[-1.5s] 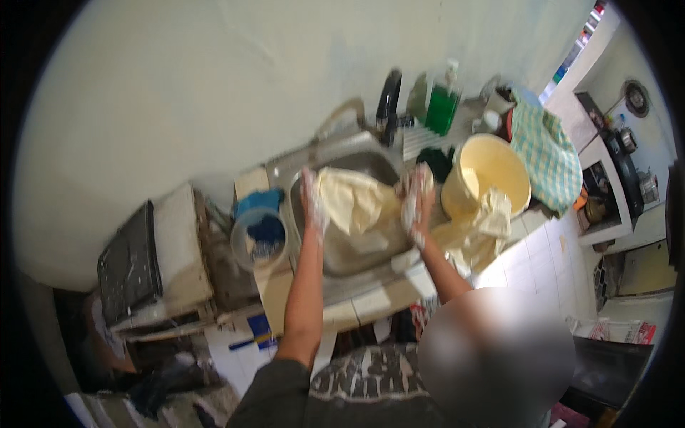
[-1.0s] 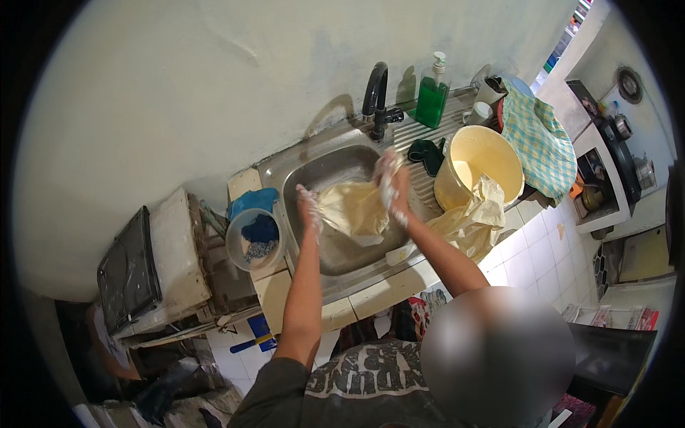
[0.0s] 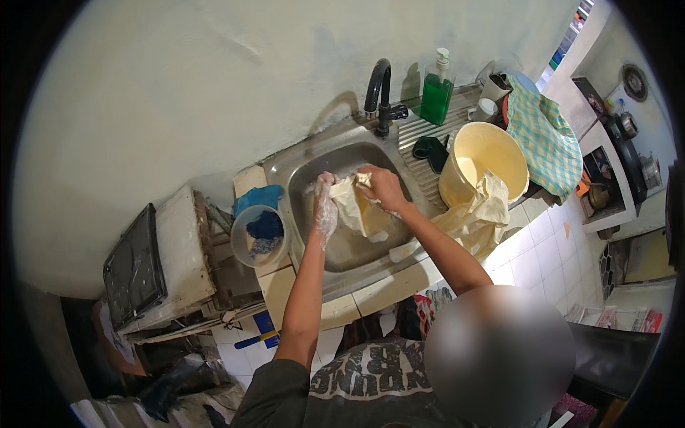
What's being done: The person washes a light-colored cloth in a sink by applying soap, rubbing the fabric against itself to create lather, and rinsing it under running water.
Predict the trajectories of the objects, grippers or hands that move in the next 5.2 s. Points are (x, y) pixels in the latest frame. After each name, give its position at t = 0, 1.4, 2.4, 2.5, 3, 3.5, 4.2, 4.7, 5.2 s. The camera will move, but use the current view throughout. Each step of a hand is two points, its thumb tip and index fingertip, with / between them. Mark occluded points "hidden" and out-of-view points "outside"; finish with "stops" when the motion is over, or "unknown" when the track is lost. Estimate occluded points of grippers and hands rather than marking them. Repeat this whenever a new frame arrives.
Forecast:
cream-colored cloth: (351, 201) (353, 193) (370, 202) (344, 207) (349, 204) (350, 204) (354, 208) (352, 212) (351, 194)
left hand: (327, 178)/(334, 182) (330, 192)/(352, 186) (353, 188)/(367, 182) (347, 189)/(355, 180) (332, 199)/(360, 187) (341, 194)/(359, 187) (326, 204)/(349, 193) (334, 181)/(356, 180) (343, 173)/(351, 170)
right hand: (360, 186)/(359, 172) (336, 159)/(347, 166) (359, 205)/(368, 199) (342, 206)/(349, 199) (334, 204)/(344, 199) (341, 199)/(352, 187) (321, 254)/(319, 243) (350, 202)/(352, 188) (352, 176)/(360, 169)

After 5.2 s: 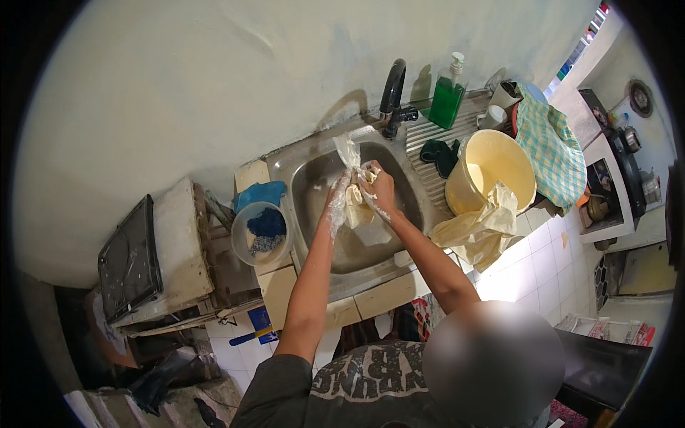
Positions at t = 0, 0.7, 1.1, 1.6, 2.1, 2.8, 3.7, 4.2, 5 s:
cream-colored cloth: (356, 195) (357, 204) (363, 209) (354, 206) (354, 210) (373, 198) (353, 190) (365, 191) (360, 213)
left hand: (349, 172)/(357, 170) (339, 174)/(356, 171) (327, 209)/(352, 198) (333, 209)/(351, 198) (339, 198)/(364, 187) (359, 188)/(370, 184) (343, 193)/(359, 185) (354, 183)/(363, 175) (350, 203)/(358, 193)
right hand: (359, 177)/(367, 170) (355, 184)/(362, 186) (339, 174)/(344, 189) (355, 163)/(355, 176) (352, 203)/(360, 183) (371, 198)/(375, 178) (358, 185)/(352, 184) (370, 187)/(372, 171) (367, 193)/(367, 185)

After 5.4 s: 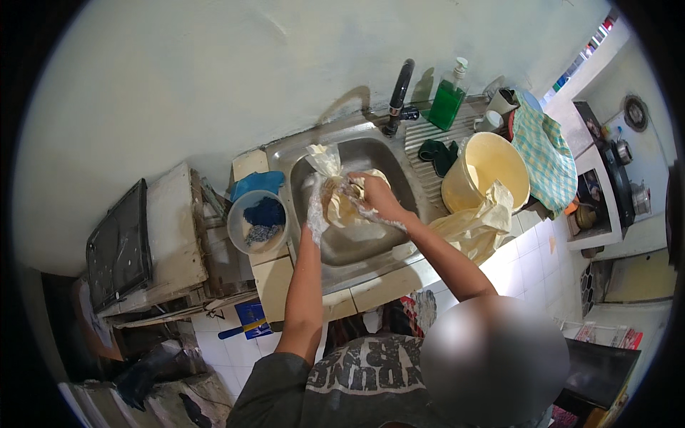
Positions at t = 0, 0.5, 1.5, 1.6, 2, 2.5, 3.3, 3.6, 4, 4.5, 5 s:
cream-colored cloth: (345, 199) (360, 205) (370, 208) (370, 210) (381, 201) (384, 197) (394, 191) (387, 197) (382, 221) (376, 213) (368, 214)
left hand: (325, 180)/(341, 177) (345, 176)/(356, 182) (337, 204)/(355, 202) (336, 207)/(351, 205) (335, 222)/(346, 219) (330, 217)/(331, 206) (337, 198)/(336, 199) (328, 185)/(326, 184) (327, 178)/(321, 180) (345, 205)/(379, 209) (353, 221)/(363, 216)
right hand: (355, 199)/(348, 177) (364, 223)/(357, 206) (401, 148)/(391, 157) (406, 143)/(395, 155) (404, 126)/(398, 147) (408, 121)/(397, 138) (450, 120)/(437, 132) (445, 128)/(438, 143) (382, 203)/(382, 198) (382, 199)/(384, 198) (364, 199)/(375, 194)

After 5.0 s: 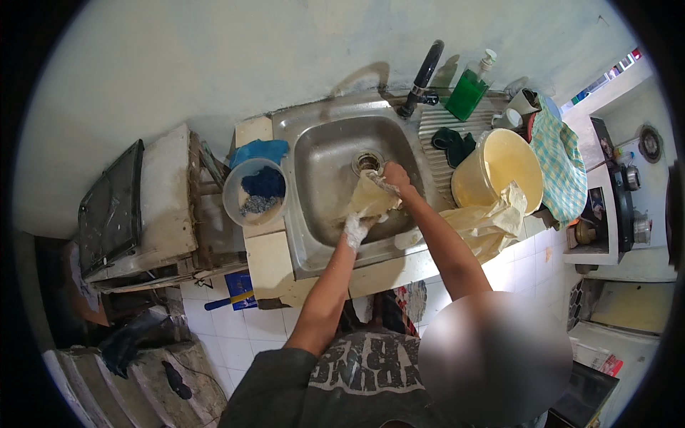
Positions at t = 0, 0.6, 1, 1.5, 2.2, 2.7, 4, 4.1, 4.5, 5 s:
cream-colored cloth: (372, 196) (362, 176) (364, 153) (368, 163) (355, 170) (368, 159) (383, 167) (374, 172) (364, 181) (363, 189)
left hand: (356, 201)/(367, 197) (343, 189)/(361, 179) (349, 155)/(362, 144) (363, 161)/(371, 153) (340, 170)/(353, 161) (361, 178)/(365, 170) (347, 161)/(375, 158) (349, 160)/(373, 153) (361, 163)/(376, 158) (355, 173)/(369, 170)
right hand: (370, 179)/(382, 176) (371, 179)/(381, 175) (377, 171)/(382, 161) (364, 174)/(370, 168) (371, 166)/(376, 171) (372, 150)/(381, 149) (397, 160)/(403, 139) (387, 177)/(387, 158) (368, 196)/(368, 183) (368, 198)/(363, 183)

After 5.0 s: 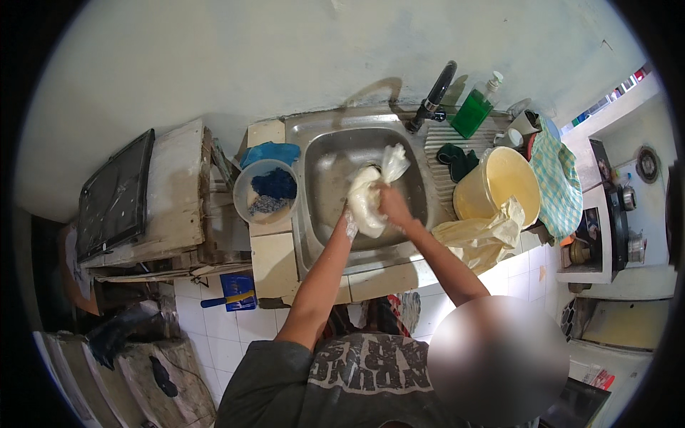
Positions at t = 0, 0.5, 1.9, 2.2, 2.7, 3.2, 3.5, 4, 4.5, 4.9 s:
cream-colored cloth: (368, 198) (362, 197) (365, 196) (381, 184) (383, 197) (381, 208) (376, 208) (387, 172) (372, 180) (381, 188)
left hand: (361, 182)/(375, 180) (355, 179)/(370, 176) (352, 174)/(369, 172) (341, 183)/(356, 185) (365, 185)/(372, 182) (368, 181)/(377, 183) (363, 188)/(368, 185) (352, 172)/(380, 172) (362, 180)/(376, 172) (376, 179)/(381, 165)
right hand: (373, 206)/(369, 191) (370, 204)/(369, 188) (376, 200)/(378, 185) (401, 165)/(404, 155) (391, 188)/(393, 172) (385, 204)/(389, 189) (378, 204)/(380, 189) (393, 163)/(397, 155) (369, 194)/(373, 184) (375, 181)/(386, 178)

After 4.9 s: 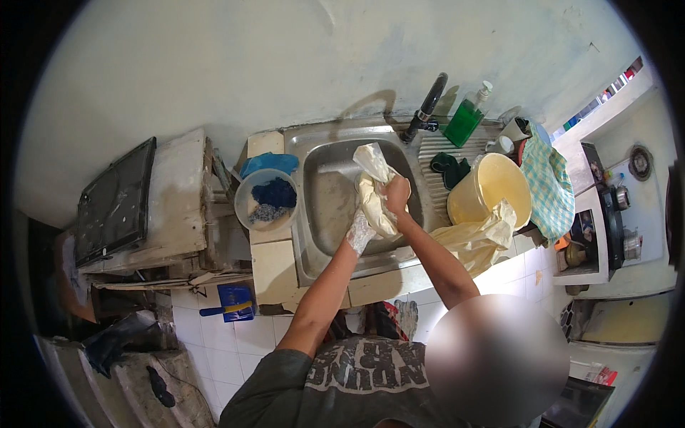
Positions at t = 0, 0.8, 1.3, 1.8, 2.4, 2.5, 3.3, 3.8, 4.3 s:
cream-colored cloth: (376, 198) (375, 211) (377, 209) (370, 206) (362, 207) (367, 205) (383, 188) (393, 199) (417, 181)
left hand: (371, 189)/(376, 176) (367, 196)/(382, 194) (359, 196)/(374, 192) (343, 199)/(357, 197) (357, 195)/(370, 189) (360, 193)/(372, 187) (346, 193)/(357, 189) (367, 229)/(360, 208) (381, 227)/(379, 195)
right hand: (370, 192)/(381, 188) (372, 205)/(377, 205) (367, 206)/(374, 205) (352, 207)/(359, 204) (361, 202)/(370, 200) (362, 195)/(371, 196) (401, 149)/(397, 159) (403, 164)/(398, 177) (466, 123)/(455, 133)

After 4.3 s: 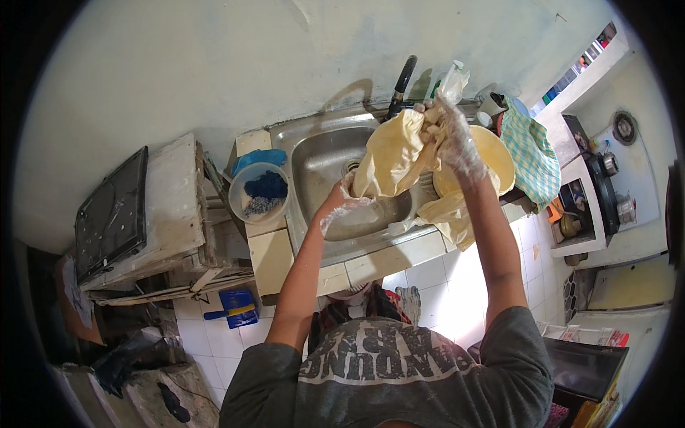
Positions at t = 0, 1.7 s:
left hand: (369, 203)/(364, 174) (373, 175)/(370, 151)
right hand: (434, 91)/(425, 102) (402, 85)/(398, 100)

